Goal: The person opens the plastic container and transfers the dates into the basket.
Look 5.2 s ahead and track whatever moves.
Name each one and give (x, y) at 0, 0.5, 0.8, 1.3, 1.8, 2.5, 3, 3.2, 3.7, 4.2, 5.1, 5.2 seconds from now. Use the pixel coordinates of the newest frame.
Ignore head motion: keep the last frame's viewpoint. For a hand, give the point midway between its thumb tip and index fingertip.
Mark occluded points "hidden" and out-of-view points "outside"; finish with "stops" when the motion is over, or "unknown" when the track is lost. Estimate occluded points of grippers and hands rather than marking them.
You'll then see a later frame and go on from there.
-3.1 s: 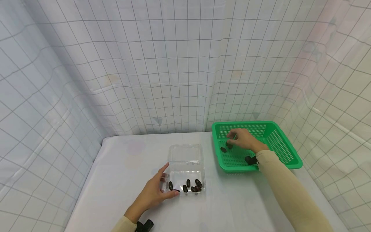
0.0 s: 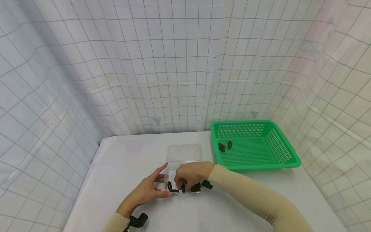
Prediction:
dark brown date: (183, 188) (182, 187) (182, 184) (185, 180) (191, 173) (204, 157) (214, 149) (218, 147) (224, 144) (226, 145) (228, 153) (228, 153)
right hand: (178, 190) (177, 189) (176, 187) (179, 183) (185, 176) (198, 161) (208, 152) (211, 150) (218, 146) (221, 146) stops

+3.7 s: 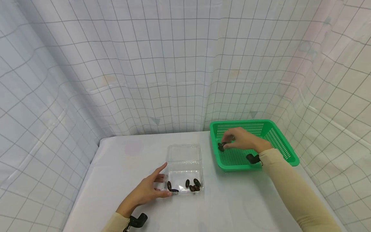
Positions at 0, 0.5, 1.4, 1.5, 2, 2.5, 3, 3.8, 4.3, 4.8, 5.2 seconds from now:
dark brown date: (223, 144) (225, 145) (228, 153) stops
right hand: (217, 146) (220, 146) (221, 145) (221, 145) (221, 144) (217, 144) (208, 147) (189, 164) (176, 176) (171, 189) (171, 192)

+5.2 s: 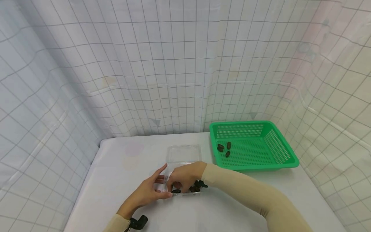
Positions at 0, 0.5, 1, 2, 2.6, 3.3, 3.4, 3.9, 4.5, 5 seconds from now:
dark brown date: (176, 191) (177, 191) (178, 188) (183, 179) (187, 170) (196, 160) (198, 158) (205, 151) (215, 145) (220, 144)
right hand: (171, 193) (173, 192) (174, 189) (177, 180) (181, 172) (190, 161) (192, 160) (200, 152) (209, 145) (214, 144)

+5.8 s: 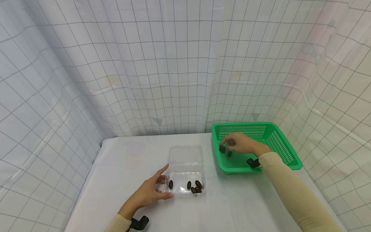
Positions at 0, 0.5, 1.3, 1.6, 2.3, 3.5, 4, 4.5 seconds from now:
right hand: (218, 147) (215, 145) (203, 152) (195, 158) (178, 175) (168, 189) (170, 189) (170, 186)

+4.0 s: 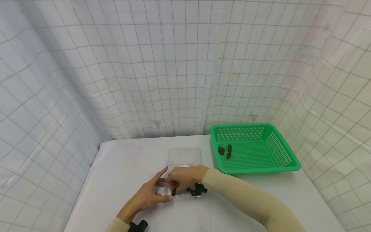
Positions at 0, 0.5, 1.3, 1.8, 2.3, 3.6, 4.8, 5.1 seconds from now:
dark brown date: (174, 191) (176, 189) (187, 177) (197, 170) (203, 165) (216, 156) (222, 152) (223, 152)
right hand: (169, 191) (170, 189) (181, 178) (191, 171) (197, 166) (208, 156) (215, 152) (217, 152)

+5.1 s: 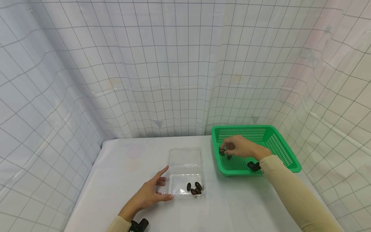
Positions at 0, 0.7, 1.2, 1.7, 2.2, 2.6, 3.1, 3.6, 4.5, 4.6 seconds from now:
dark brown date: (223, 151) (225, 164) (225, 164) (225, 164) (225, 164) (225, 164) hidden hidden hidden hidden
dark brown date: (198, 186) (198, 186) (198, 186) (198, 186) (198, 186) (198, 186) (198, 186) (198, 186) (190, 185) (190, 185)
right hand: (217, 152) (220, 152) (220, 150) (217, 149) (209, 153) (202, 161) (192, 174) (189, 184) (184, 183) (183, 184)

